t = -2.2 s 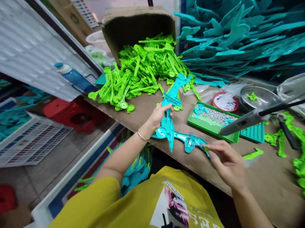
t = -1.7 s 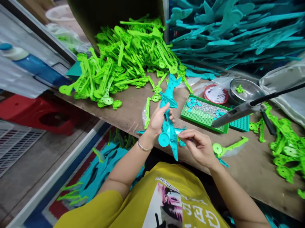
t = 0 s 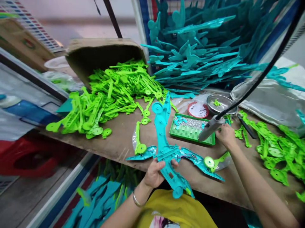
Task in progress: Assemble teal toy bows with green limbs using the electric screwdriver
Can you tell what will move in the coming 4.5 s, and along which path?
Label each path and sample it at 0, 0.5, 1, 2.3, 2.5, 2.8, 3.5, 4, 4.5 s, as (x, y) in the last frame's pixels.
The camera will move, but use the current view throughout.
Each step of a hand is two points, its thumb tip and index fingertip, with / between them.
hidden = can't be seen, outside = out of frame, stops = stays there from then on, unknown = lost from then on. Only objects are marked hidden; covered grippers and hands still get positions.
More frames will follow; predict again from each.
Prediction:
teal bow cover half: (167, 154) (174, 166) (175, 168) hidden hidden (163, 122) stops
teal bow base with green limbs: (175, 153) (175, 153) (175, 153) (175, 153) (175, 153) (175, 153) (179, 153) (182, 156) (179, 157)
small green peg: (188, 191) (195, 208) (194, 210) hidden hidden hidden hidden hidden hidden
small green peg: hidden (190, 131) (180, 125) hidden hidden (188, 120) stops
left hand: (166, 161)/(173, 152) (175, 165)/(171, 149) (175, 169)/(169, 152) unknown
right hand: (219, 130)/(217, 129) (194, 139)/(189, 136) (182, 128)/(178, 127) (223, 157)/(222, 153) (218, 164)/(216, 160) (201, 167)/(198, 166) (191, 161)/(191, 161) (188, 169)/(187, 168) (192, 164)/(189, 159)

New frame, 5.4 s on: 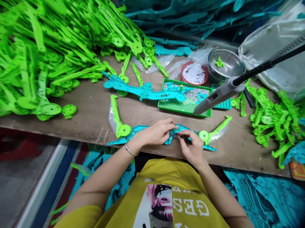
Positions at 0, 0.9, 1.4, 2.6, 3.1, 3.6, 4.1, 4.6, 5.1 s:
left hand: (168, 131)/(179, 129) (171, 131)/(179, 127) (175, 133)/(175, 130) (173, 127)/(176, 128) (174, 127)/(179, 118) (174, 126)/(174, 127) (175, 130)/(176, 132) (175, 145)/(177, 130) (171, 146)/(176, 131)
right hand: (182, 137)/(179, 136) (180, 128)/(175, 126) (182, 130)/(179, 125) (183, 125)/(178, 127) (180, 125)/(175, 127) (183, 129)/(181, 129) (184, 127)/(180, 125) (182, 125)/(178, 126) (176, 126)/(176, 127)

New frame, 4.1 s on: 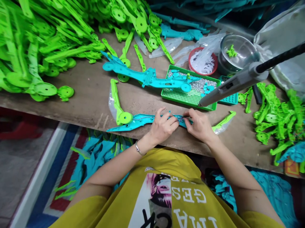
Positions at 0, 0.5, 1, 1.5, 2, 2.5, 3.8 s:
left hand: (177, 121)/(178, 123) (176, 136)/(179, 121) (172, 137)/(178, 122) (172, 137)/(178, 123) (174, 137)/(179, 123) (176, 136)/(181, 123) (177, 135)/(183, 123)
right hand: (186, 118)/(182, 117) (184, 117)/(180, 118) (179, 117)/(178, 118) (179, 117)/(176, 119) (177, 118)/(177, 113) (212, 125)/(206, 122) (200, 131)/(198, 130)

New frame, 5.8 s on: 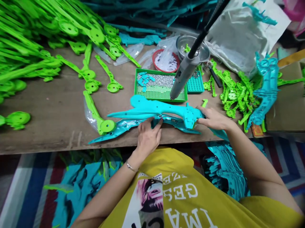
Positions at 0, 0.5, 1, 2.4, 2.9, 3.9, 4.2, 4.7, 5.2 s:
teal bow cover half: (189, 115) (175, 111) (159, 114) (157, 125) (156, 126) (155, 121) (155, 121) (154, 122) (145, 122)
teal bow base with green limbs: (156, 120) (157, 121) (149, 123) (155, 129) (154, 131) (155, 124) (156, 124) (154, 125) (146, 125)
left hand: (160, 129)/(162, 120) (160, 130)/(163, 121) (160, 131)/(163, 123) (156, 142)/(158, 134) (96, 138)/(98, 137) (146, 111)/(139, 118) (149, 114)/(145, 116) (147, 111)/(142, 118) (180, 128)/(175, 130)
right hand: (196, 120)/(193, 114) (184, 116)/(180, 102) (170, 118)/(162, 104) (164, 126)/(158, 117) (166, 125)/(158, 114) (165, 124)/(159, 108) (164, 122)/(161, 111) (162, 115)/(162, 112) (154, 112)/(156, 116)

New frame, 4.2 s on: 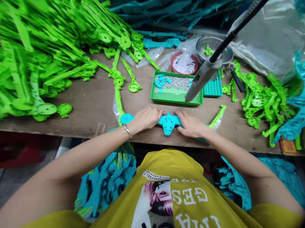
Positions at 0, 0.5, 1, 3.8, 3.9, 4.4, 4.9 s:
teal bow cover half: (168, 122) (167, 123) (159, 122) (177, 120) (180, 120) (180, 126) (180, 127)
teal bow base with green limbs: (168, 125) (167, 126) (159, 125) (177, 122) (180, 122) (180, 128) (180, 130)
left hand: (163, 114)/(159, 116) (162, 111)/(156, 117) (192, 132)/(187, 133) unknown
right hand: (176, 124)/(175, 113) (175, 117)/(175, 114) (168, 114)/(170, 117) (139, 114)/(151, 116) (144, 113)/(156, 117) (149, 120)/(160, 125) (143, 123)/(158, 127)

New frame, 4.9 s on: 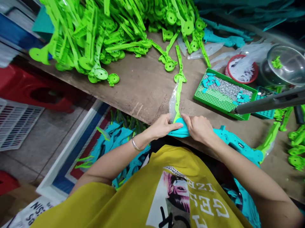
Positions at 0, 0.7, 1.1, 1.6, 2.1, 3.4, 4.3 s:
teal bow cover half: (222, 137) (223, 138) (218, 137) (220, 133) (222, 129) (224, 122) (220, 122)
teal bow base with green limbs: (222, 139) (223, 140) (218, 139) (221, 136) (222, 132) (223, 125) (220, 125)
grey electric screwdriver: (274, 101) (274, 101) (274, 101) (274, 101) (274, 101) (275, 78) (274, 80)
left hand: (186, 127)/(183, 124) (176, 142)/(178, 128) (179, 143)/(174, 108) (176, 133)/(174, 113) (178, 124)/(175, 127) (181, 115)/(179, 118) (180, 115)/(181, 118)
right hand: (181, 117)/(188, 125) (186, 124)/(191, 134) (185, 126)/(190, 137) (187, 120)/(191, 130) (185, 108)/(189, 117) (240, 71)/(243, 71) (232, 77)/(234, 77)

